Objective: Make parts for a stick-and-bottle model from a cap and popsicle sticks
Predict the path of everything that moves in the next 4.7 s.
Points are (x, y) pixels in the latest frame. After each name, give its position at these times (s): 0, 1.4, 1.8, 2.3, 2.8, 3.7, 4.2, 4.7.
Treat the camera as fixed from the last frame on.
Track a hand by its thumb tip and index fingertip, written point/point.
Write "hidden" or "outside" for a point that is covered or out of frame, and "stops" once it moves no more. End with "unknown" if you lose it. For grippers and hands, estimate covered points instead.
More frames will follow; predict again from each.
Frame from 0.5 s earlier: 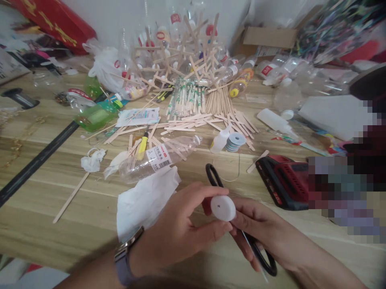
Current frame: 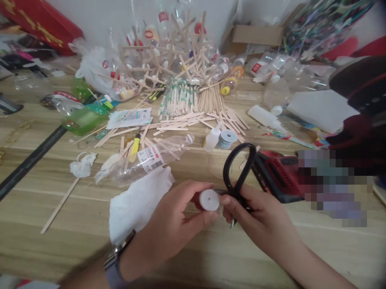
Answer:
white bottle cap: (209, 200) (223, 180) (226, 175) (219, 180) (216, 186) (220, 184) (226, 187) (221, 184)
black scissors: (234, 197) hidden (256, 181) (248, 184) (243, 191) (243, 192) (247, 190) (243, 190)
left hand: (217, 213)/(214, 189) (219, 167)/(225, 191) (220, 162)/(230, 183) (216, 164)/(224, 187) (214, 173)/(219, 194) (225, 186)/(223, 177) (223, 183)/(224, 179) (222, 186)/(224, 174)

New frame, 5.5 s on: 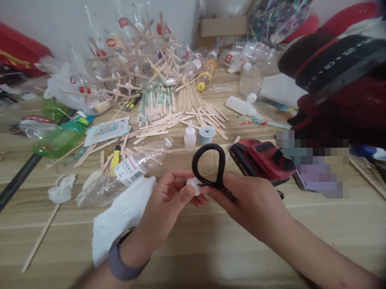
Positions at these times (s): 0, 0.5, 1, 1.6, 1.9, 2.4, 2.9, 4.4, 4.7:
left hand: (195, 186)/(196, 179) (198, 185)/(198, 176) (199, 192)/(194, 179) (194, 186)/(194, 182) (196, 187)/(198, 174) (197, 195)/(195, 183) (199, 193)/(199, 176) (196, 187)/(192, 168) (202, 192)/(197, 172)
right hand: (205, 183)/(215, 192) (201, 186)/(211, 193) (199, 189)/(214, 206) (207, 188)/(218, 191) (203, 187)/(210, 189) (200, 189)/(218, 205) (202, 185)/(212, 192) (203, 181)/(213, 194) (204, 181)/(215, 190)

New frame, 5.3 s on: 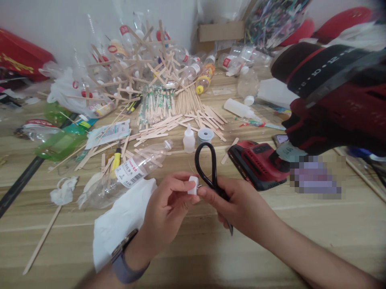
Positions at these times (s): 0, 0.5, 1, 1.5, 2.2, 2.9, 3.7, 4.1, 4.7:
black scissors: (217, 189) (217, 189) (218, 190) (219, 187) (218, 189) (225, 182) (221, 183) (220, 185) (219, 187)
left hand: (196, 197)/(195, 189) (193, 192)/(194, 188) (199, 198)/(198, 181) (198, 195)/(194, 181) (197, 198)/(193, 189) (192, 198)/(191, 191) (199, 195)/(192, 175) (195, 190)/(194, 178) (195, 192)/(198, 177)
right hand: (197, 188)/(216, 206) (198, 192)/(219, 204) (199, 193)/(218, 207) (201, 186)/(216, 195) (196, 189)/(217, 205) (202, 180)/(219, 198) (205, 182)/(212, 186) (203, 188)/(218, 192) (200, 187)/(218, 199)

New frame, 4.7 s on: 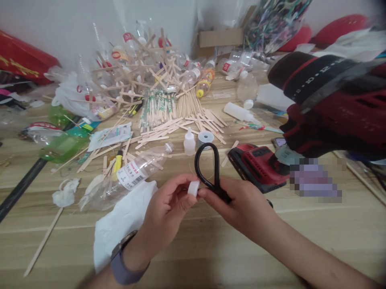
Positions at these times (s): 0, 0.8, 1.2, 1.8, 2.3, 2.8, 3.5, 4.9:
white bottle cap: (194, 189) (193, 187) (194, 190) (191, 184) (191, 187) (194, 187) (185, 185) (208, 238)
black scissors: (219, 189) (218, 189) (215, 192) (221, 185) (219, 188) (217, 188) (216, 185) (216, 215)
left hand: (195, 194)/(198, 180) (196, 192)/(196, 179) (195, 197)/(197, 183) (190, 188)/(192, 175) (191, 185)/(196, 180) (194, 195)/(194, 182) (187, 182)/(185, 178) (223, 222)/(220, 227)
right hand: (201, 189)/(218, 202) (200, 187)/(212, 197) (198, 188)/(216, 207) (202, 183)/(209, 191) (203, 188)/(216, 193) (199, 185)/(216, 203) (201, 185)/(213, 200) (279, 154)/(283, 142)

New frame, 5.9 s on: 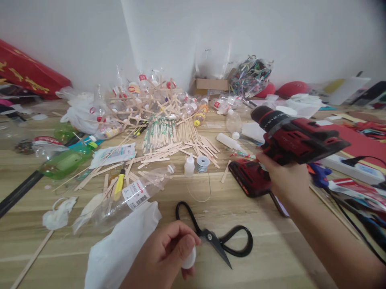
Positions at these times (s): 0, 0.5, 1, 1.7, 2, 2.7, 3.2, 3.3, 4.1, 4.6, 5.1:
white bottle cap: (189, 256) (151, 240) (150, 247) hidden hidden hidden (163, 207) stops
black scissors: (212, 238) (212, 238) (212, 238) (223, 210) (228, 207) (227, 205) (228, 203) (228, 202) (230, 201) (228, 203) (261, 203)
red and black cordless drill: (280, 150) (274, 138) (271, 140) stops
white tissue sheet: (121, 246) (121, 246) (121, 246) (123, 233) (170, 209) (123, 240) stops
clear capless bottle with white label: (135, 194) (135, 194) (135, 194) (135, 194) (135, 194) (121, 202) stops
left hand: (197, 232)/(197, 248) (159, 232)/(159, 231) (152, 242)/(158, 242) (140, 221)/(144, 214) (179, 214)/(186, 202) (133, 239)/(143, 226) (160, 211)/(172, 197) (159, 211)/(169, 195) (158, 198)/(152, 218) (154, 202)/(158, 202) (225, 190)/(224, 201)
right hand: (256, 153)/(261, 150) (252, 139)/(255, 142) (227, 228)/(218, 215) (219, 211)/(226, 214) (220, 208)/(229, 209) (218, 206)/(226, 207) (222, 203)/(225, 206) (222, 203)/(225, 205) (222, 203)/(227, 207) (222, 205)/(227, 209) (259, 199)/(257, 204)

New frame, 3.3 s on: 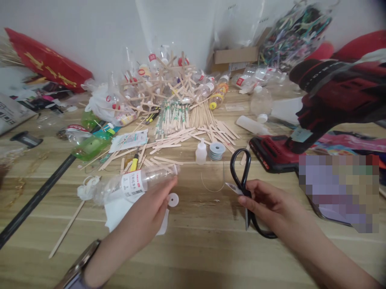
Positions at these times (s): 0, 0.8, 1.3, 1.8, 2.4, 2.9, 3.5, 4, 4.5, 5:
black scissors: (245, 194) (247, 194) (245, 195) (294, 201) (287, 198) (277, 196) (266, 200) (244, 212) (250, 195) (236, 224)
short wooden popsicle stick: (244, 153) (244, 153) (244, 153) (244, 153) hidden hidden (225, 233) (211, 225) (213, 222) (205, 223)
left hand: (167, 195)/(178, 181) (165, 183)/(159, 202) (160, 187)/(165, 187) (241, 181)/(240, 193) (254, 163)/(249, 157) unknown
right hand: (237, 195)/(241, 197) (237, 195)/(243, 200) (237, 197)/(243, 202) (289, 197)/(284, 201) (275, 195)/(272, 196) (266, 190)/(263, 190) (254, 195)/(250, 192) (229, 212)/(232, 215) (234, 194)/(234, 197) (224, 223)/(228, 222)

